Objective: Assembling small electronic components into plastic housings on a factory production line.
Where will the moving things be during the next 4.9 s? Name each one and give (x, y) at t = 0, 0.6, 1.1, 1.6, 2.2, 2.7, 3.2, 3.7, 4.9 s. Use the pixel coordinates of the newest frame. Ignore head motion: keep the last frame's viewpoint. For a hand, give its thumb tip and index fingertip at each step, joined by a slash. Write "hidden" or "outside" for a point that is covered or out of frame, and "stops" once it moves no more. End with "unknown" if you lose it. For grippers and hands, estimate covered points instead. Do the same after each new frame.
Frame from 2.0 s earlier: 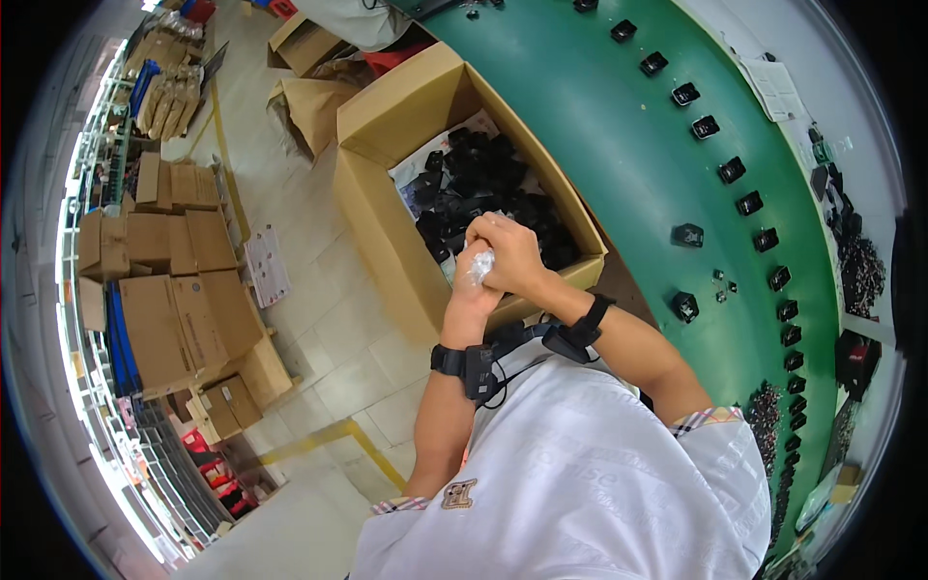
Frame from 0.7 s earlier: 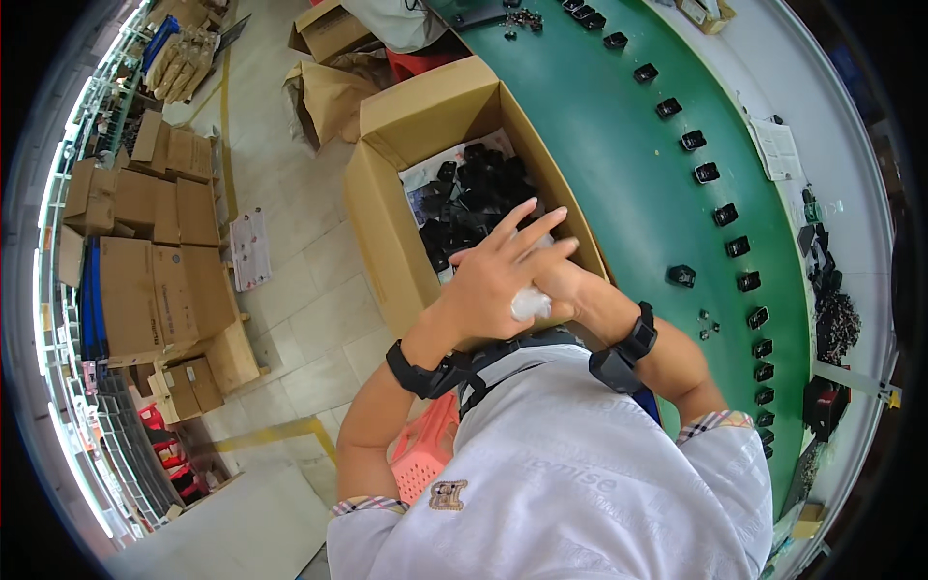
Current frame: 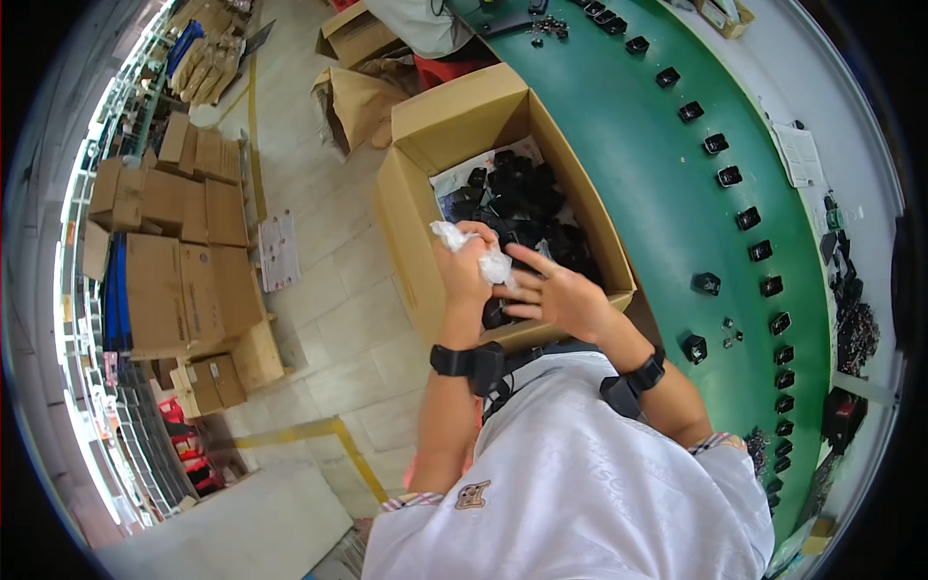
crumpled white plastic wad: (478, 252) (512, 301) (464, 329) (470, 339) (482, 341) (487, 283) (509, 290) (503, 299) (498, 297)
small clear plastic bag: (542, 251) (542, 251) (542, 251) (542, 251) (525, 280) (497, 314) (546, 345) (554, 375) (593, 411)
left hand: (487, 244)/(496, 240) (508, 282)/(509, 280) (454, 307)/(462, 308) (465, 322)/(472, 316) (477, 324)/(487, 317) (478, 271)/(478, 257) (527, 283)/(527, 272) (526, 295)/(521, 284) (526, 292)/(518, 292)
right hand: (552, 271)/(512, 245) (518, 313)/(488, 286) (574, 265)/(575, 258) (549, 268)/(555, 264) (559, 287)/(554, 280) (531, 295)/(527, 253) (534, 307)/(535, 251) (547, 302)/(551, 244) (565, 282)/(575, 281)

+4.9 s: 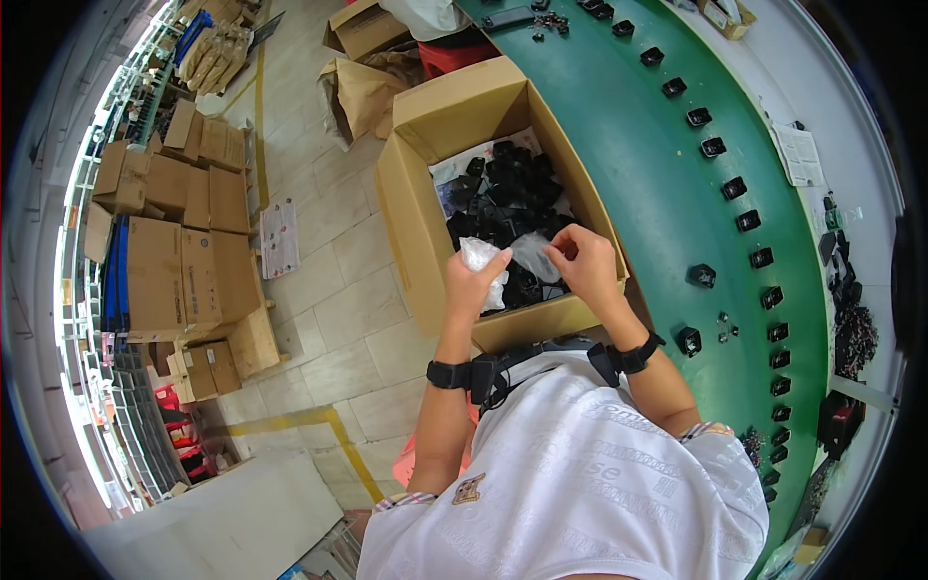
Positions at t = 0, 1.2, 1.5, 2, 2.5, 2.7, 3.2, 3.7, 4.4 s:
crumpled white plastic wad: (481, 261) (499, 249) (502, 247) (506, 244) (520, 288) (518, 290) (519, 260) (510, 263) (523, 258)
small clear plastic bag: (534, 257) (525, 242) (539, 247) (501, 235) (517, 268) (527, 287) (521, 264) (510, 271) (527, 273)
left hand: (509, 255)/(501, 257) (514, 243)/(516, 235) (538, 271)/(528, 267) (515, 223)/(522, 230) (512, 230)/(534, 240) (519, 234)/(540, 249) (506, 227)/(528, 227) (494, 228)/(513, 233) (496, 238)/(516, 231)
right hand: (547, 247)/(557, 247) (522, 284)/(533, 264) (526, 266)/(535, 265) (540, 265)/(546, 258) (529, 270)/(532, 261) (542, 295)/(539, 276) (529, 271)/(536, 258) (529, 297)/(525, 265) (523, 266)/(535, 256)

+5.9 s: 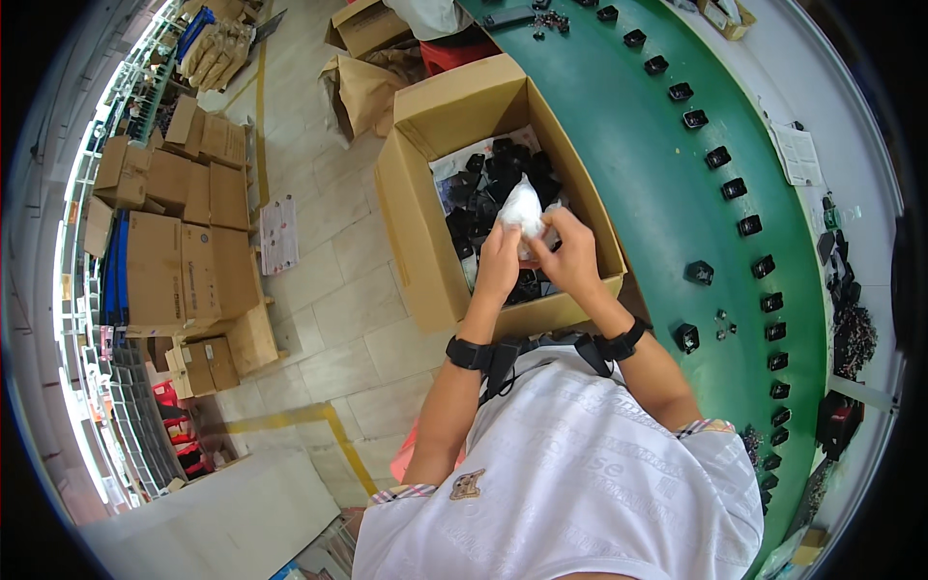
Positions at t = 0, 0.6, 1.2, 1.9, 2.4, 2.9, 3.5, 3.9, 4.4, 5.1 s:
crumpled white plastic wad: (522, 215) (514, 223) (512, 234) (537, 261) (548, 266) (552, 257) (556, 241) (545, 268) (561, 250) (550, 262)
small clear plastic bag: (522, 215) (514, 223) (512, 234) (537, 261) (548, 266) (552, 257) (556, 241) (545, 268) (561, 250) (550, 262)
left hand: (512, 225)/(516, 213) (511, 239)/(515, 230) (509, 254)/(505, 232) (515, 285)/(513, 268) (530, 278)/(511, 246) (546, 269)/(530, 249) (532, 254)/(525, 222) (539, 272)/(536, 229) (564, 269)/(548, 226) (544, 280)/(544, 238)
right hand: (532, 240)/(544, 226) (525, 259)/(534, 236) (537, 260)/(543, 241) (553, 285)/(566, 266) (558, 295)/(575, 279) (560, 266)/(575, 261) (566, 255)/(584, 252) (554, 275)/(578, 275) (579, 245)/(589, 253) (557, 276)/(560, 234)

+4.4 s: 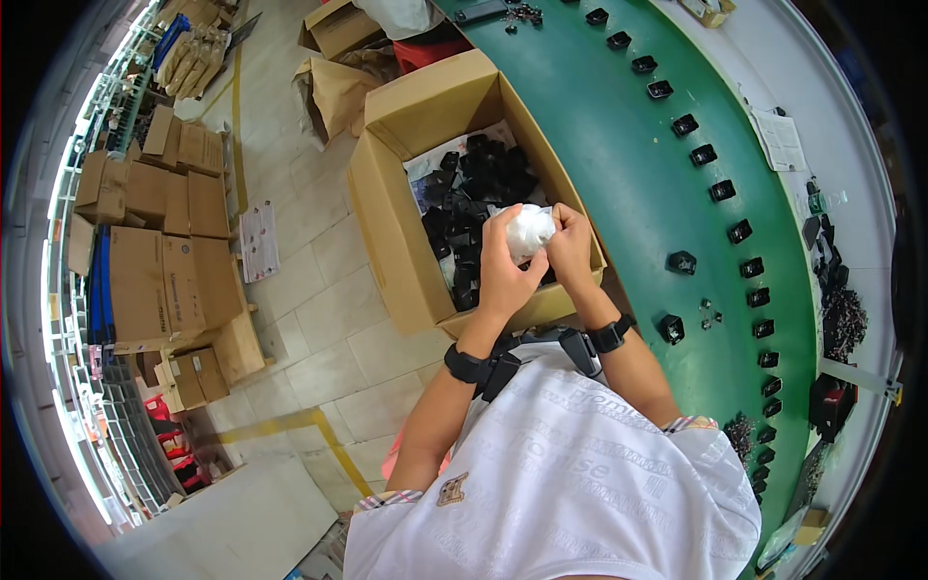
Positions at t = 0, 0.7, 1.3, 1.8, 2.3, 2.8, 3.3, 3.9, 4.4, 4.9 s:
crumpled white plastic wad: (529, 232) (518, 244) (542, 244) (528, 226) (437, 246) (430, 350) (404, 403) (448, 531) outside outside
small clear plastic bag: (529, 232) (518, 244) (542, 244) (528, 226) (437, 246) (430, 350) (404, 403) (448, 531) outside outside
left hand: (532, 250)/(513, 208) (513, 262)/(511, 221) (540, 258)/(541, 227) (529, 236)/(519, 215) (427, 266)/(431, 261) (422, 342)/(414, 338) (405, 400)/(393, 395) (443, 520)/(440, 520) (553, 557)/(557, 549) (578, 398)/(575, 395)
right hand: (548, 227)/(558, 234) (525, 257)/(527, 216) (536, 257)/(536, 227) (528, 249)/(519, 223) (447, 251)/(428, 236) (430, 372)/(408, 364) (415, 420)/(395, 417) (467, 526)/(449, 550) outside outside

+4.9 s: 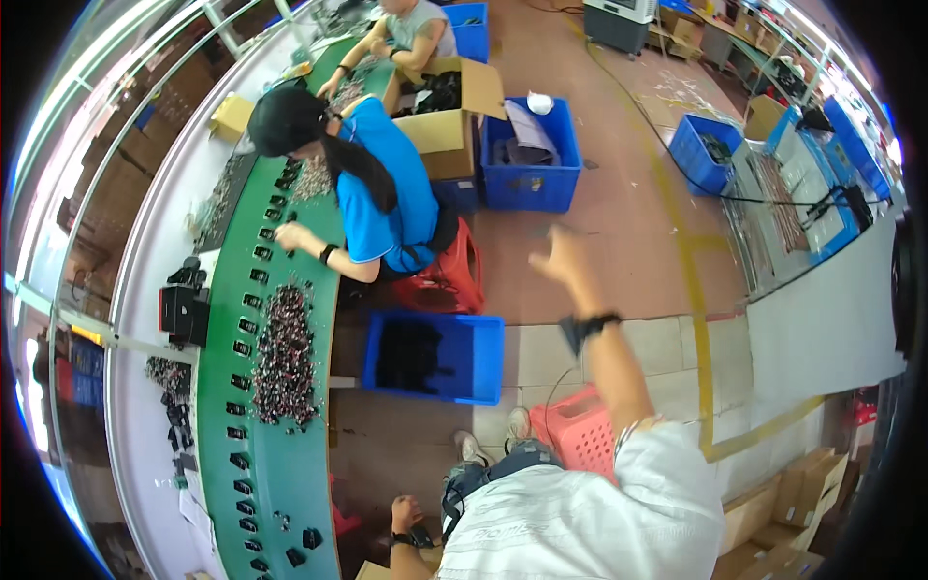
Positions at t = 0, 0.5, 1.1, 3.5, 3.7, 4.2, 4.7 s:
pink plastic stool: (577, 432) (577, 432) (577, 432) (540, 445) (512, 461) (490, 473) hidden
left hand: (413, 493)/(416, 494) (492, 566)/(495, 563) outside (546, 447)/(559, 448) (512, 452)/(526, 455) (466, 462)/(466, 465) (426, 478)/(425, 479)
right hand: (542, 259)/(563, 229) (545, 451)/(559, 453) (567, 513)/(582, 514) unknown

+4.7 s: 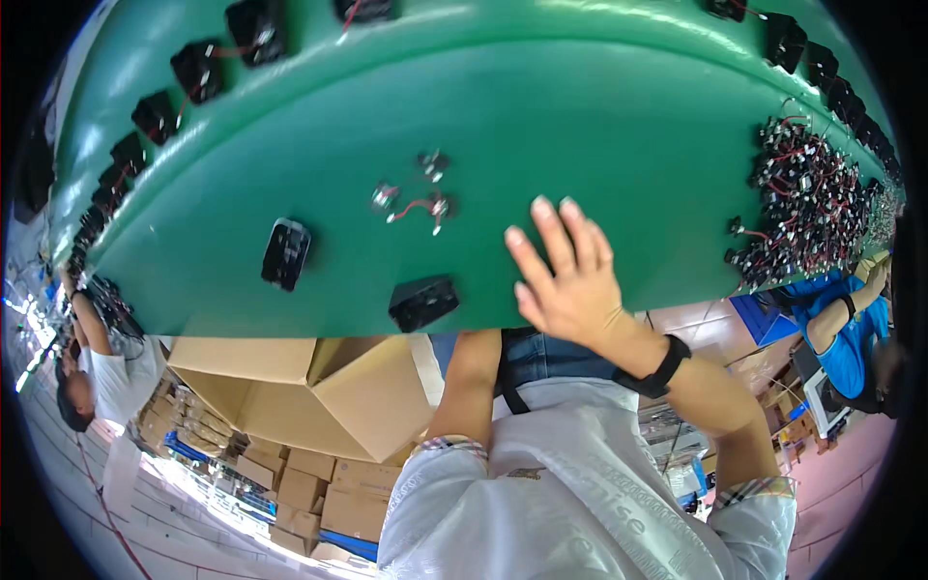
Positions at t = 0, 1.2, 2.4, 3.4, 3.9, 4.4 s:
pink plastic stool: hidden hidden (552, 245) (557, 293) (557, 293) hidden
black plastic housing: (423, 303) (423, 303) (423, 303) (423, 303) (410, 203) (537, 162)
small wired electronic component: (439, 206) (439, 206) (439, 206) (454, 185) (517, 70) (579, 132)
left hand: (528, 255)/(512, 235) (514, 254)/(506, 226) (542, 242)/(547, 218) (456, 282)/(399, 254) (460, 184)/(389, 89) (546, 177)/(532, 76)
right hand: (530, 283)/(518, 230) (539, 294)/(517, 262) (543, 227)/(540, 209) (465, 187)/(457, 167) (522, 82)/(507, 55) (597, 150)/(601, 134)

